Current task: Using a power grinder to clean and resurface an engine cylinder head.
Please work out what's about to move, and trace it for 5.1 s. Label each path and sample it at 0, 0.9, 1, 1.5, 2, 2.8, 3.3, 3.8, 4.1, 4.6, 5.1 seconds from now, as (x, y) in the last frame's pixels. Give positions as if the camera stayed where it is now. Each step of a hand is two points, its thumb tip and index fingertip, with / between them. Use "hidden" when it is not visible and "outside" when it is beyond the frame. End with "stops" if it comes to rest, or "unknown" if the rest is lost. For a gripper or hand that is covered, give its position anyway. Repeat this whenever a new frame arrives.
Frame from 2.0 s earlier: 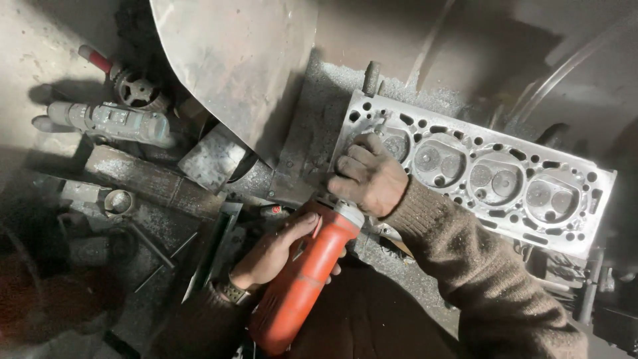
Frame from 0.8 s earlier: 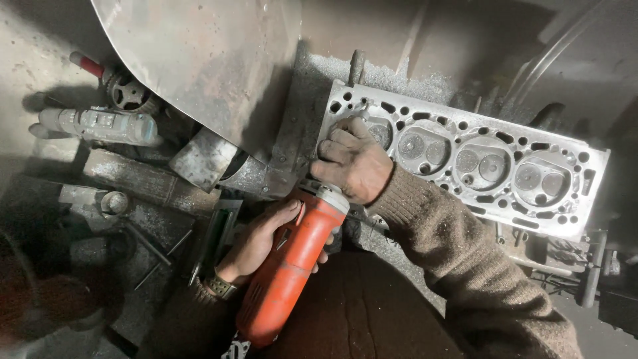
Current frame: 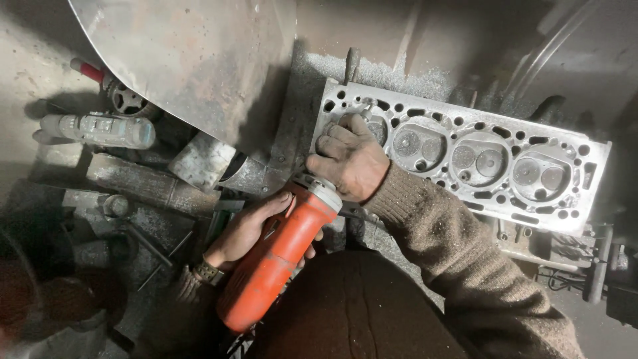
right hand: (308, 179)/(315, 161) (308, 177)/(312, 159) (308, 179)/(314, 161) (306, 175)/(315, 160) (308, 182)/(313, 163) (307, 180)/(305, 164) (307, 175)/(308, 159) (303, 176)/(306, 161) (307, 181)/(311, 169) (313, 181)/(322, 169) (313, 184)/(324, 171)

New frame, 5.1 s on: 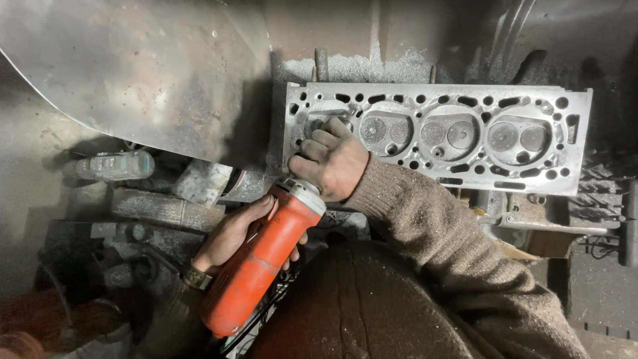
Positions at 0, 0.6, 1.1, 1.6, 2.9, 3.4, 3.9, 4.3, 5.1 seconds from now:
orange power grinder: (274, 242) (274, 244) (283, 247) (307, 240) (331, 235) (314, 224) (313, 226) (310, 217) (347, 208)
left hand: (267, 198)/(299, 225) (266, 199)/(298, 226) (269, 205)/(284, 229) (300, 192)/(327, 226) (330, 184)/(332, 213) (285, 173)/(289, 192) (286, 173)/(292, 193) (289, 176)/(296, 197) (348, 180)/(362, 212)
right hand: (287, 180)/(301, 166) (290, 180)/(301, 166) (292, 180)/(300, 168) (320, 173)/(328, 161) (359, 168)/(362, 154) (369, 158)/(372, 154) (370, 161)/(371, 156) (369, 154)/(376, 150) (382, 145)/(386, 134)

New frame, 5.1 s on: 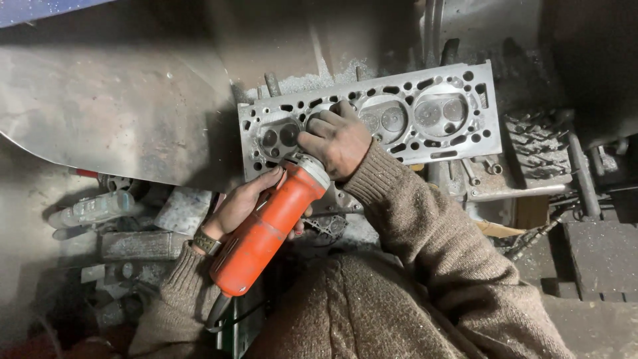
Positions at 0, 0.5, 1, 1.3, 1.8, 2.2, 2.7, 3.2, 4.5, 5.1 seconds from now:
orange power grinder: (279, 211) (292, 230) (291, 226) (291, 222) (297, 225) (300, 227) (292, 220) (299, 214) (300, 207) (303, 205)
left hand: (272, 186)/(294, 213) (287, 184)/(295, 212) (287, 182)/(297, 210) (288, 180)/(309, 203) (290, 177)/(306, 199) (292, 178)/(305, 202) (293, 174)/(302, 204) (299, 171)/(311, 201) (268, 176)/(281, 193) (274, 176)/(286, 193)
right hand: (299, 149)/(306, 140) (311, 163)/(318, 155) (314, 160)/(322, 153) (319, 157)/(326, 151) (324, 159)/(329, 150) (322, 160)/(326, 149) (324, 154)/(327, 146) (329, 146)/(332, 140) (340, 138)/(346, 135) (340, 131)/(344, 131)

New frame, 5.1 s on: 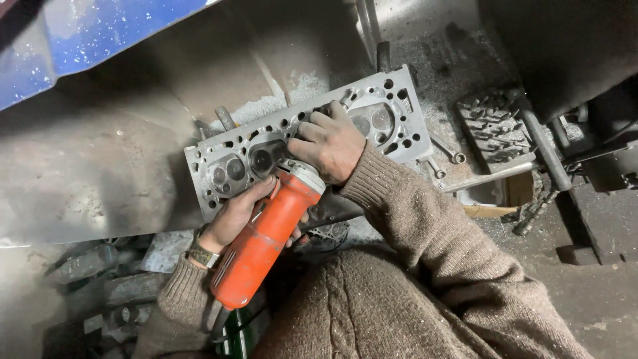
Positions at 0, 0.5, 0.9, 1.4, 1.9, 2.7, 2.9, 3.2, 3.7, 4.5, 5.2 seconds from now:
orange power grinder: (277, 220) (278, 217) (277, 226) (286, 214) (279, 206) (319, 295) (339, 305) (339, 333) outside outside outside
left hand: (250, 196)/(267, 209) (252, 198)/(270, 209) (254, 197)/(273, 208) (260, 195)/(279, 204) (278, 175)/(307, 190) (300, 261)/(330, 258) (317, 271)/(346, 264) (313, 304)/(343, 293) outside/(333, 343) outside/(315, 338) (305, 343)/(311, 339)
right hand: (290, 145)/(297, 144) (294, 143)/(300, 143) (291, 155)/(299, 150) (304, 141)/(308, 140) (307, 135)/(310, 136) (312, 210)/(321, 210) (325, 218)/(332, 218) (321, 256)/(325, 256) (303, 314)/(306, 316) (293, 316)/(291, 324) (291, 316)/(283, 317)

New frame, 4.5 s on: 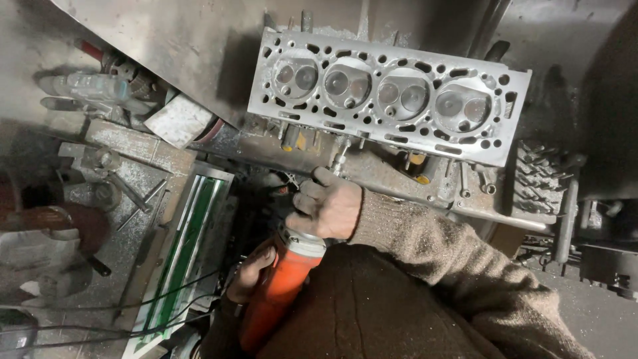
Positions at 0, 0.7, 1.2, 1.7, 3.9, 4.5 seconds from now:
orange power grinder: (287, 275) (287, 272) (283, 274) (276, 284) (282, 276) (277, 280)
left hand: (273, 253)/(301, 244) (270, 255)/(277, 254) (264, 256)/(287, 242) (261, 261)/(278, 253) (271, 273)/(287, 254) (262, 279)/(279, 247)
right hand: (303, 209)/(303, 212) (293, 212)/(284, 210) (300, 216)/(278, 210) (268, 216)/(271, 217) (296, 208)/(291, 209) (277, 207)/(275, 210)

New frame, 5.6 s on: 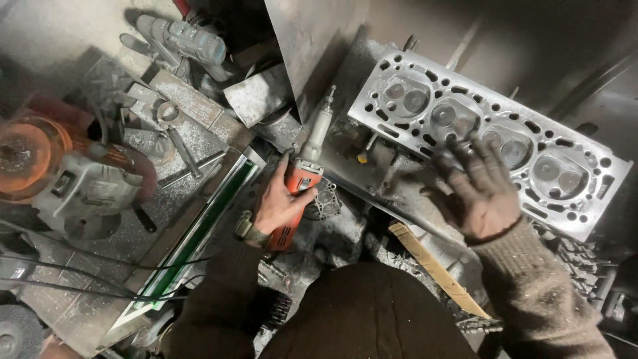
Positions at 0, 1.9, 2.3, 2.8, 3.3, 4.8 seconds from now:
orange power grinder: (299, 186) hidden (316, 160) stops
aluminium engine cylinder head: (483, 138) (498, 107) (502, 116) (524, 125) (544, 133) (470, 136)
left hand: (322, 193)/(294, 155) (391, 29)/(411, 10) (402, 43)/(420, 24) (423, 64)/(427, 38) (427, 74)/(436, 47) (394, 178)/(438, 187)
right hand: (420, 189)/(434, 157) (608, 170)/(613, 152) outside outside outside (327, 231)/(334, 188)

